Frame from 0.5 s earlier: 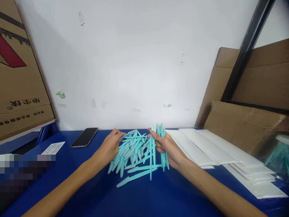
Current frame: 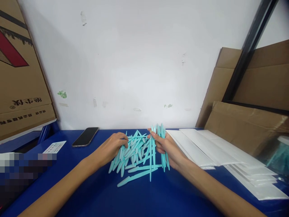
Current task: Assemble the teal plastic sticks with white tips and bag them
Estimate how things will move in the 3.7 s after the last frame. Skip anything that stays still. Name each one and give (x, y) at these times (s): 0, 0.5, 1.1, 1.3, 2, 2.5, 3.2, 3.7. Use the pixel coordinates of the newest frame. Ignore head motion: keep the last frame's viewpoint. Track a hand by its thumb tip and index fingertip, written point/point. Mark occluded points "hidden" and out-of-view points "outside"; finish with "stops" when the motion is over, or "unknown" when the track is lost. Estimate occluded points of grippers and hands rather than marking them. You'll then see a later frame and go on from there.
bunch of teal plastic sticks: (160, 146) (154, 151) (149, 156) (149, 156) (148, 154) (146, 156) (137, 162) (139, 161)
left hand: (115, 145)/(126, 150) (138, 144)/(144, 136) (150, 159)/(151, 149) (147, 158)/(151, 151) unknown
right hand: (152, 132)/(148, 132) (148, 135)/(144, 136) (145, 141)/(142, 139) (146, 141)/(143, 139) (141, 144)/(140, 146) (144, 153)/(153, 124) (138, 171)/(132, 147) (141, 162)/(132, 146)

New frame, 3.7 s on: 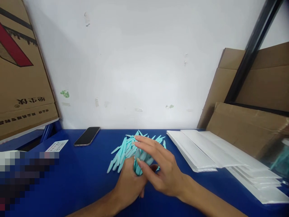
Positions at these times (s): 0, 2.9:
flat white bag: (210, 148) (217, 100)
right hand: (143, 163)/(135, 146) (225, 103)/(228, 97)

